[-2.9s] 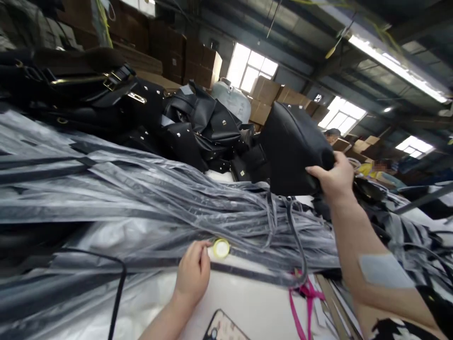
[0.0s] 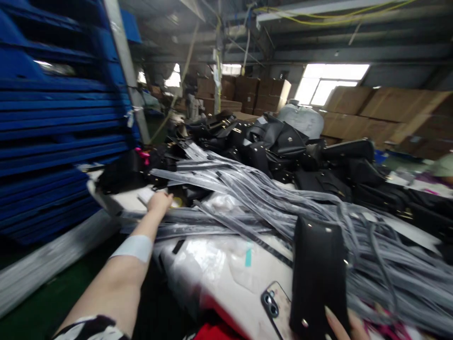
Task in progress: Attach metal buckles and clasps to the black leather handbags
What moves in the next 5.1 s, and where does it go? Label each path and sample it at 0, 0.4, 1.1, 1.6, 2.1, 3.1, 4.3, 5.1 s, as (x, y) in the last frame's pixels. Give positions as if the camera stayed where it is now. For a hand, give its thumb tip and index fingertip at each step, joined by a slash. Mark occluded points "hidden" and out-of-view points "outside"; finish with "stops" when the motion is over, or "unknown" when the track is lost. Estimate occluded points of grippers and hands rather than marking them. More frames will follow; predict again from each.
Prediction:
black leather handbag: (320, 279) (315, 271) (314, 266) (319, 270) (317, 268) (317, 269) (315, 271) (318, 281)
left hand: (172, 195)/(167, 199) (278, 279)/(279, 282) (317, 328)/(317, 330) (323, 324)/(320, 325) (322, 337)/(321, 335) (322, 335)/(321, 333) (301, 311)/(298, 319) (321, 225)/(320, 224)
right hand: (319, 302)/(317, 290) (323, 296)/(319, 286) (324, 300)/(320, 291) (330, 302)/(326, 292) (326, 301)/(323, 292) (327, 301)/(324, 291) (326, 300)/(322, 290) (325, 301)/(318, 286)

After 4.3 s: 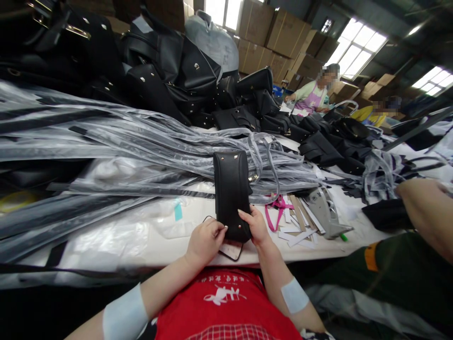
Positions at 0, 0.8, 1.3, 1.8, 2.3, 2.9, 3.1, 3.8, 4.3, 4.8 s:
black leather handbag: (232, 195) (233, 202) (234, 202) (229, 195) (223, 196) (209, 202) (208, 203) (205, 204) (216, 197) (211, 203)
left hand: (224, 229)/(223, 234) (230, 157)/(231, 157) (239, 160)/(235, 161) (203, 159)/(197, 163) (199, 180)/(194, 177) (178, 190)/(178, 191) (187, 204)/(189, 204) (184, 223)/(177, 230) (110, 223)/(101, 228) (162, 248)/(164, 244)
right hand: (239, 212)/(238, 206) (238, 213)/(235, 205) (239, 213)/(236, 205) (231, 214)/(237, 219) (232, 185)/(233, 185) (210, 197)/(216, 202) (206, 202)/(207, 203) (196, 213)/(201, 215) (232, 181)/(228, 185) (219, 188)/(210, 186)

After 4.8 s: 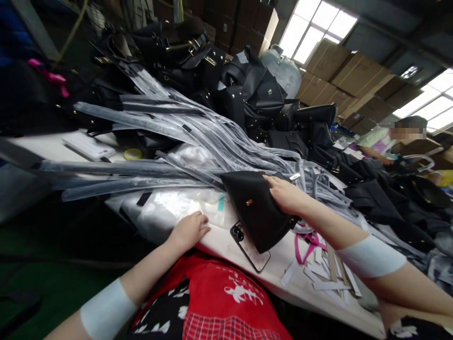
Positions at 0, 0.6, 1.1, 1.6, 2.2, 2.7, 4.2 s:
black leather handbag: (258, 208) (246, 213) (257, 219) (257, 224) (259, 221) (260, 224) (261, 229)
left hand: (207, 227)/(207, 225) (206, 209)/(202, 214) (215, 195)/(216, 194) (240, 220)/(242, 194) (235, 192)/(241, 197) (235, 198)/(248, 196) (237, 199)/(249, 192)
right hand: (270, 197)/(260, 192) (256, 216)/(255, 213) (255, 206)/(261, 206) (248, 215)/(239, 213) (243, 208)/(237, 203) (251, 202)/(256, 208) (240, 214)/(238, 203)

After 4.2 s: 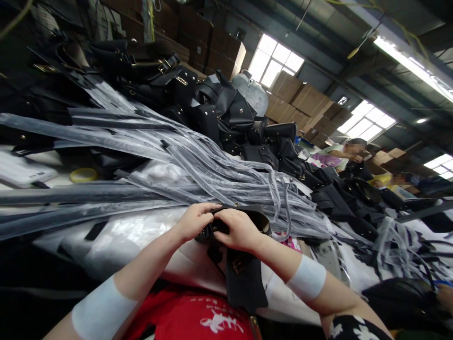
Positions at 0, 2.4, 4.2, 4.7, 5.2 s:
black leather handbag: (237, 247) (357, 172) hidden hidden hidden
black leather handbag: (260, 156) (260, 156) (254, 143) (286, 108) (243, 221)
right hand: (215, 234)/(213, 222) (416, 165)/(395, 167) (255, 143)/(259, 143) (299, 102)/(298, 104) (261, 219)/(257, 220)

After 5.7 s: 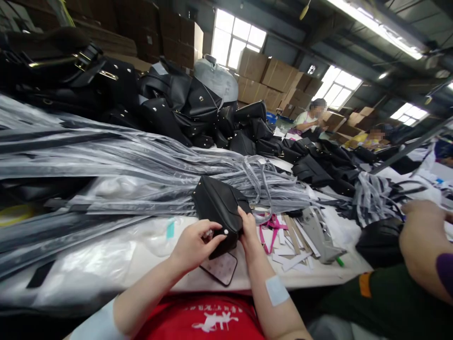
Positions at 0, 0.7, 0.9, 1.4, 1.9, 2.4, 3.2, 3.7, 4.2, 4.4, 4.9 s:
black leather handbag: (221, 212) (222, 214) (221, 214) (219, 213) (217, 216) (211, 221) (205, 248) (205, 248) (190, 250) (183, 249) (187, 251)
left hand: (222, 235)/(221, 230) (222, 229)/(215, 233) (211, 232)/(203, 239) (212, 246)/(212, 246) (210, 247)/(211, 252) (205, 251)/(201, 260) (126, 208)/(132, 211) (174, 218)/(170, 232) (186, 229)/(187, 240) (188, 239)/(191, 245) (185, 249)/(191, 239)
right hand: (238, 208)/(237, 209) (239, 209)/(236, 209) (239, 209)/(236, 208) (238, 209)/(236, 208) (237, 210)/(235, 210) (237, 210)/(236, 209) (234, 209)/(230, 209) (240, 222)/(224, 207) (216, 233)/(207, 206) (198, 259)/(189, 231) (196, 257)/(196, 248)

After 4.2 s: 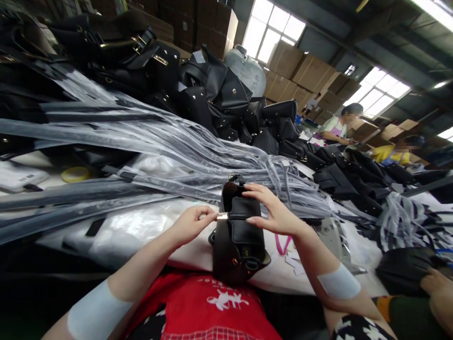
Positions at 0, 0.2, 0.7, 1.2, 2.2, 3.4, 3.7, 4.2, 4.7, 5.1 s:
black leather handbag: (239, 233) (238, 232) (239, 236) (236, 234) (236, 235) (236, 234) (236, 234) (237, 233) (236, 231) (247, 226)
left hand: (219, 214)/(217, 224) (222, 223)/(222, 230) (216, 231)/(220, 224) (218, 230)/(220, 230) (219, 230)/(215, 238) (221, 226)/(212, 235) (215, 222)/(210, 231) (215, 231)/(214, 238) (218, 250)/(216, 232) (216, 232)/(216, 218)
right hand: (249, 223)/(242, 196) (232, 243)/(225, 216) (228, 241)/(229, 233) (224, 241)/(223, 233) (222, 238)/(222, 231) (228, 233)/(220, 220) (229, 229)/(222, 217) (230, 224)/(223, 214) (305, 180)/(295, 199) (341, 188)/(323, 215)

